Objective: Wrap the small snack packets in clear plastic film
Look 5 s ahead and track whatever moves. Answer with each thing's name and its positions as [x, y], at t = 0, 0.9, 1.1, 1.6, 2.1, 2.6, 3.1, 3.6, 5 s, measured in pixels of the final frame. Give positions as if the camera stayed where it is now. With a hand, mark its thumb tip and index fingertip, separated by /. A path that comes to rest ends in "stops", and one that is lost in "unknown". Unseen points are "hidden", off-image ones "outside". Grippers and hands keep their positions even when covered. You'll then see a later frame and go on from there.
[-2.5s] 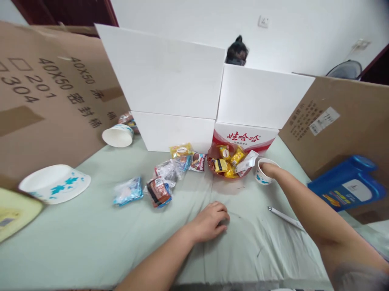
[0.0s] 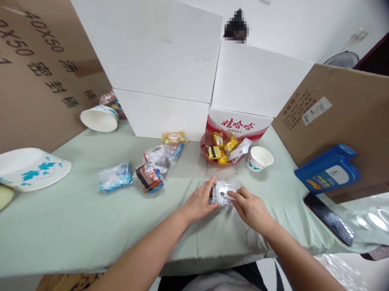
brown and white snack packet: [223, 193] [224, 194] [226, 192] [222, 194] [224, 195] [233, 195] [234, 192] [213, 141] [213, 141]
clear plastic film: [223, 193] [231, 194] [235, 190] [235, 190] [225, 191] [232, 193] [231, 188] [234, 207] [226, 212]
left hand: [219, 206]/[218, 178] [215, 201]/[217, 184] [215, 198]/[217, 196] [208, 193]/[210, 187] [217, 200]/[221, 188] [200, 177]/[198, 176] [219, 202]/[222, 204] [225, 224]/[231, 196] [215, 199]/[211, 197]
right hand: [237, 200]/[230, 193] [251, 186]/[249, 186] [266, 188]/[263, 190] [266, 197]/[264, 194] [230, 193]/[235, 174] [262, 186]/[261, 186] [247, 194]/[248, 190] [244, 233]/[237, 230] [218, 198]/[215, 180]

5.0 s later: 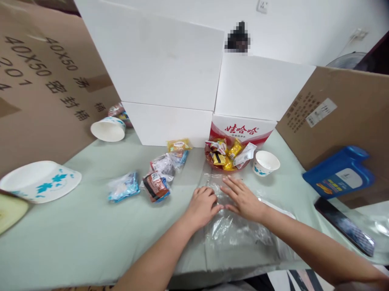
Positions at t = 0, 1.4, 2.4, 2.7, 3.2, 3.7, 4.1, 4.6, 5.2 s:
clear plastic film: [234, 220] [243, 217] [235, 204] [233, 216] [229, 217] [228, 214] [240, 221] [229, 219] [234, 216]
white utility knife: [277, 209] [277, 209] [277, 209] [277, 209] [277, 209] [277, 209] [274, 200] [282, 207] [282, 207]
left hand: [222, 207]/[218, 205] [217, 281]/[226, 243] [217, 215]/[212, 212] [209, 210]/[208, 209] [204, 203]/[203, 203] [207, 196]/[205, 191] [230, 236]/[236, 215] [212, 242]/[215, 207] [202, 215]/[205, 215]
right hand: [225, 205]/[221, 187] [276, 219]/[269, 224] [258, 202]/[254, 202] [262, 210]/[258, 203] [257, 212]/[253, 206] [255, 210]/[253, 209] [270, 204]/[266, 197] [247, 247]/[246, 212] [271, 228]/[265, 228]

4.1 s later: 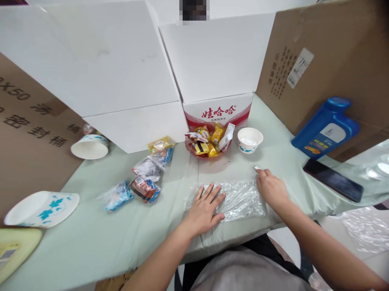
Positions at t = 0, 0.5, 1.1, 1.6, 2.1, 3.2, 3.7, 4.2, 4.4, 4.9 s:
clear plastic film: [231, 200] [220, 201] [221, 198] [218, 194] [234, 201] [223, 188] [219, 190] [217, 187] [217, 188] [221, 187]
white utility knife: [263, 173] [270, 178] stops
left hand: [223, 215]/[226, 196] [207, 223]/[204, 193] [189, 204]/[194, 203] [186, 189]/[187, 187] [222, 202]/[226, 194] [219, 202]/[223, 195] [212, 193]/[215, 192] [213, 194]/[212, 180] [214, 195]/[214, 180] [214, 194]/[216, 190]
right hand: [257, 178]/[254, 173] [238, 220]/[235, 191] [257, 200]/[253, 201] [249, 185]/[250, 184] [256, 217]/[248, 210] [222, 184]/[217, 179] [220, 201]/[216, 188] [220, 184]/[218, 183] [220, 184]/[220, 180] [223, 180]/[220, 177]

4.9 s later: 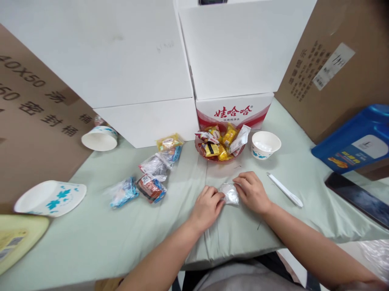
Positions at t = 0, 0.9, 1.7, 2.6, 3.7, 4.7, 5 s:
clear plastic film: [230, 194] [261, 145] hidden hidden hidden hidden hidden
brown and blue snack packet: [151, 189] [151, 189] [155, 189] [192, 185] [233, 189] [233, 189] [224, 192]
clear plastic film: [151, 189] [151, 189] [155, 189] [192, 185] [233, 189] [233, 189] [224, 192]
white utility knife: [285, 189] [285, 189] [285, 189] [285, 189] [274, 178] [286, 194] [286, 194]
left hand: [222, 200]/[225, 197] [219, 197]/[221, 194] [163, 194]/[157, 180] [191, 195]/[187, 177] [224, 199]/[226, 192] [223, 197]/[225, 183] [213, 196]/[212, 199]
right hand: [234, 187]/[230, 183] [261, 141]/[260, 143] [237, 194]/[234, 195] [237, 193]/[233, 195] [268, 180]/[269, 173] [250, 191]/[251, 175] [238, 191]/[234, 185]

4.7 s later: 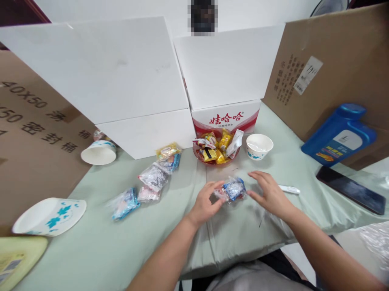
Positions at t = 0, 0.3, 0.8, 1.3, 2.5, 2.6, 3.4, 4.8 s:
brown and blue snack packet: [232, 190] [224, 193] [233, 191] [232, 193] [240, 165] [228, 154] stops
clear plastic film: [232, 190] [224, 193] [236, 192] [237, 204] [236, 206] [235, 204] [218, 190] [229, 208]
left hand: [224, 198]/[225, 185] [214, 196]/[214, 201] [223, 199]/[224, 196] [227, 221]/[227, 225] [226, 226]/[221, 191] [226, 227]/[221, 193] [221, 213]/[233, 195] [222, 214]/[217, 183]
right hand: [249, 190]/[248, 175] [238, 191]/[233, 186] [258, 185]/[254, 177] [246, 211]/[249, 215] [239, 167]/[230, 163] [230, 157]/[221, 152] [231, 157]/[223, 155] [237, 201]/[238, 174]

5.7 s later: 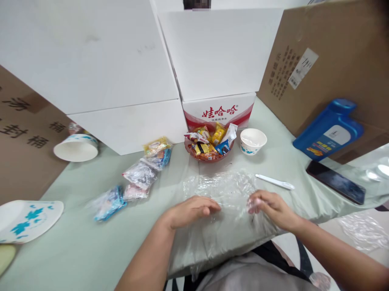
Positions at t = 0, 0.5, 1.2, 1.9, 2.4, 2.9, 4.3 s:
clear plastic film: [224, 202] [221, 188] [221, 184] [222, 181] [216, 185] [228, 185] [231, 189]
left hand: [213, 213]/[223, 210] [207, 198]/[204, 177] [194, 180]/[191, 174] [216, 197]/[216, 181] [211, 208]/[209, 178] [200, 208]/[203, 210] [210, 193]/[211, 192]
right hand: [253, 200]/[248, 205] [243, 172]/[243, 177] [247, 165]/[247, 161] [245, 164]/[248, 165] [225, 189]/[225, 167] [258, 195]/[251, 191] [253, 175]/[252, 169]

